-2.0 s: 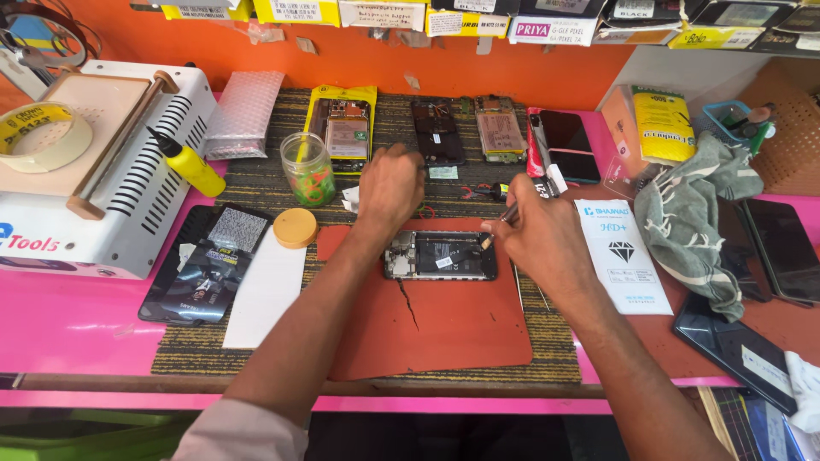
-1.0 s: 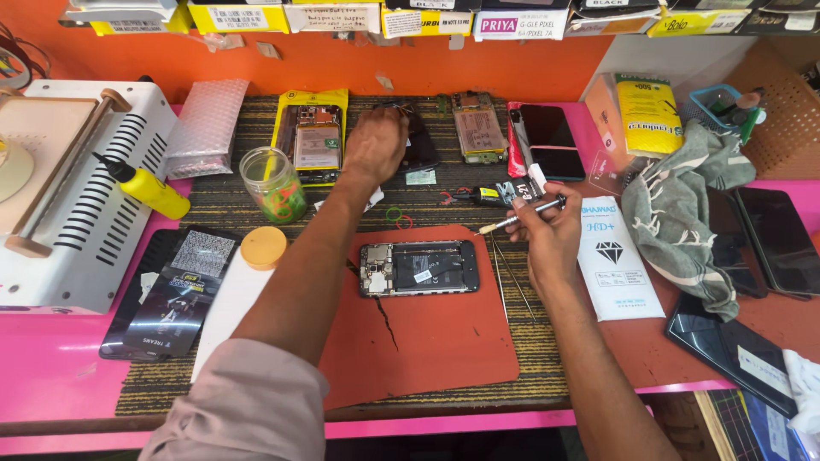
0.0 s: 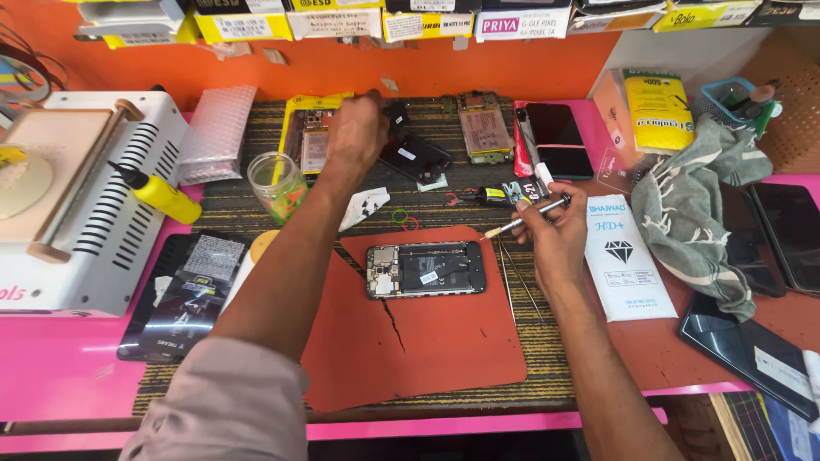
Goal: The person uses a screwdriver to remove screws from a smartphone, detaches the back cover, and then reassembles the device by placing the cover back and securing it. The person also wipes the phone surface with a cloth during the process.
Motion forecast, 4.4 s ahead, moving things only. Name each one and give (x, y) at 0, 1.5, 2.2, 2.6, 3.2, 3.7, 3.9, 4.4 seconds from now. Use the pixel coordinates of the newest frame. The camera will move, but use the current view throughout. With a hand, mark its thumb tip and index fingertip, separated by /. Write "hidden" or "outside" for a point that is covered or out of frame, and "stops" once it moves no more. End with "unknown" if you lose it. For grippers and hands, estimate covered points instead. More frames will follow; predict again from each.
silver precision screwdriver: (528, 216) (525, 215) (524, 215) (524, 217) (491, 254) (443, 253) (443, 244) (409, 140)
small black motherboard cover plate: (395, 117) (381, 273) (390, 274) (391, 272) (385, 271) stops
left hand: (379, 115)/(377, 106) (373, 301)/(375, 257) (386, 278)/(390, 255) (386, 298)/(394, 254) (386, 295)/(388, 250) (386, 297)/(387, 252) (384, 295)/(384, 248) (382, 303)/(364, 227)
right hand: (522, 205)/(550, 186) (520, 203)/(547, 185) (517, 203)/(544, 186) (518, 204)/(545, 186) (461, 231)/(458, 225) (402, 266)/(420, 261) (400, 250)/(415, 244) (401, 149)/(398, 139)

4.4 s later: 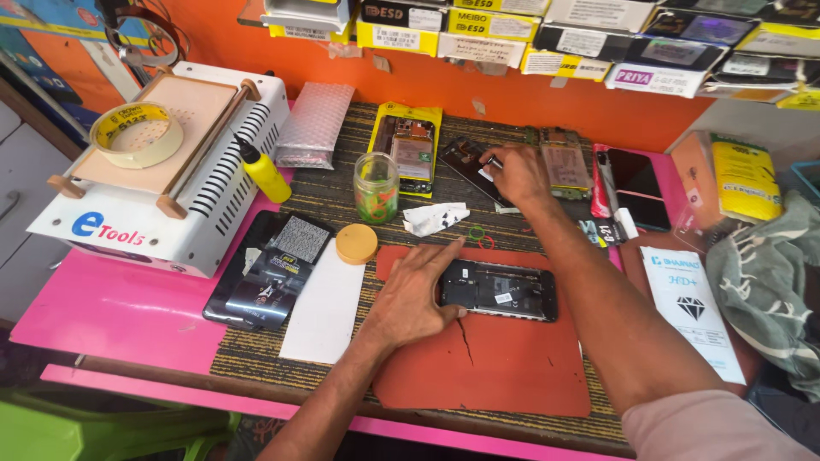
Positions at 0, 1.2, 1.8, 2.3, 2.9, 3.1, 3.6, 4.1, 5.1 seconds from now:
silver precision screwdriver: (496, 163) (492, 163) (496, 266) (495, 271) (512, 248) (535, 269) (536, 268) (506, 261) (489, 264)
left hand: (461, 312)/(457, 236) (459, 307)/(451, 248) (462, 307)/(456, 243) (462, 309)/(456, 249) (462, 311)/(461, 261) (462, 309)/(467, 284) (462, 312)/(468, 278) (462, 310)/(469, 282) (465, 311)/(452, 272)
right hand: (486, 169)/(485, 159) (486, 165)/(492, 156) (471, 277)/(469, 273) (472, 284)/(470, 277) (495, 257)/(493, 253) (532, 264)/(558, 218) (515, 278)/(578, 234) (492, 272)/(542, 225) (484, 273)/(503, 230)

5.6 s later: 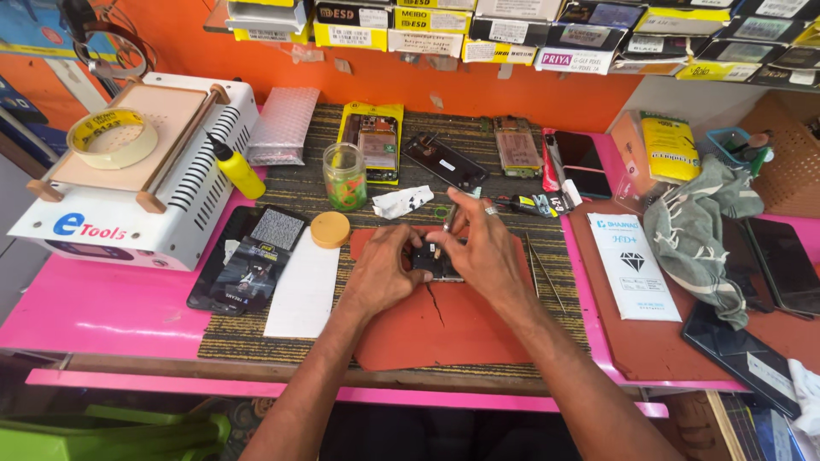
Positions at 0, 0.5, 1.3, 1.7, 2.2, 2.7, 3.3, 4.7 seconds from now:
silver precision screwdriver: (447, 225) (448, 227) (488, 188) (504, 174) (455, 164) (457, 165) (459, 167) (438, 179)
dark phone back cover: (445, 161) (445, 161) (439, 161) (447, 183) (438, 181) (444, 183) (447, 187) (443, 193)
right hand: (429, 236)/(452, 188) (433, 239)/(451, 199) (457, 192)/(460, 184) (487, 188)/(489, 178) (443, 167)/(446, 163) (422, 172)/(419, 166) (443, 174)/(440, 167) (433, 185)/(429, 179)

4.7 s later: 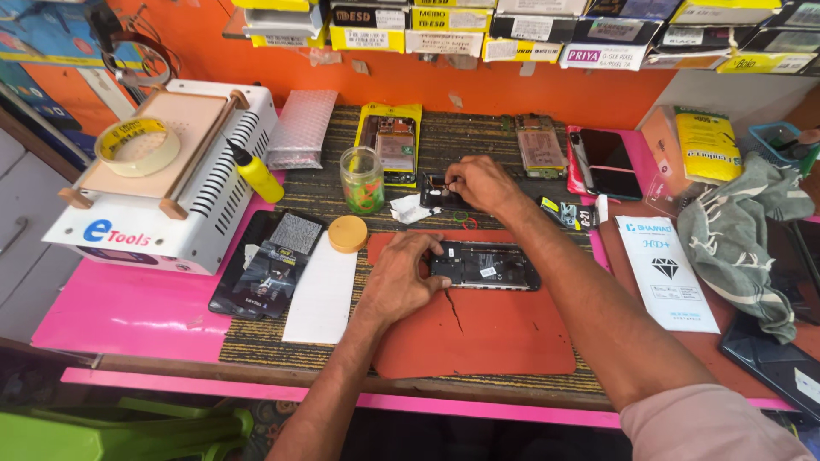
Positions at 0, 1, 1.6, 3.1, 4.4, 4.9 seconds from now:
silver precision screwdriver: (456, 181) hidden hidden hidden hidden (524, 322)
dark phone back cover: (461, 195) (470, 194) (467, 194) (470, 183) (483, 349) (479, 338)
crumpled white paper scrap: (410, 209) (410, 209) (410, 209) (415, 186) (306, 247) (306, 247)
left hand: (445, 284)/(436, 253) (446, 285)/(436, 255) (446, 284)/(435, 254) (447, 281)/(434, 251) (461, 327)/(459, 312) (456, 325)/(459, 307)
right hand: (451, 187)/(448, 180) (500, 146)/(500, 155) (429, 179)/(431, 175) (482, 162)/(479, 156) (512, 326)/(511, 318) (487, 321)/(491, 319)

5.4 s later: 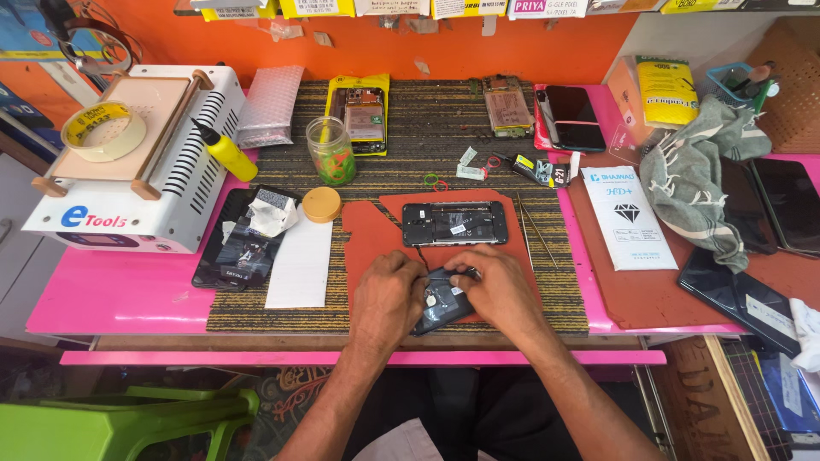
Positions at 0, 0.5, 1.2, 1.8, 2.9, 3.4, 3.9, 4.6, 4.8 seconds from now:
left hand: (422, 281)/(423, 273) (425, 280)/(422, 270) (421, 275)/(417, 270) (429, 279)/(418, 271) (405, 282)/(408, 271) (439, 307)/(418, 282) (439, 308)/(413, 286) (438, 307)/(416, 285) (427, 306)/(412, 285)
right hand: (453, 280)/(450, 268) (446, 273)/(447, 270) (439, 272)/(449, 263) stops

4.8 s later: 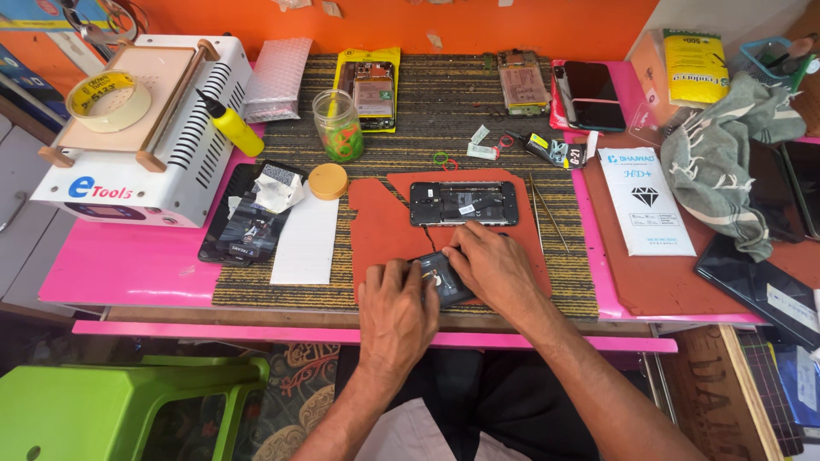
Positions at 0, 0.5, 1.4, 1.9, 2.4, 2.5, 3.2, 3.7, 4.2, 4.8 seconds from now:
left hand: (431, 286)/(416, 265) (416, 278)/(420, 264) (417, 259)/(407, 263) (404, 253)/(406, 249) (415, 261)/(405, 260) (414, 260)/(404, 261) (414, 261)/(408, 254) (416, 258)/(407, 254) (415, 256)/(404, 255) (402, 258)/(402, 250)
right hand: (444, 250)/(457, 250) (445, 251)/(457, 249) (444, 251)/(458, 250) (446, 247)/(459, 248) (445, 248)/(459, 248) (446, 249)/(461, 247) (450, 247)/(457, 246) (574, 215)/(568, 190) (479, 219)/(474, 173) (481, 215)/(479, 188)

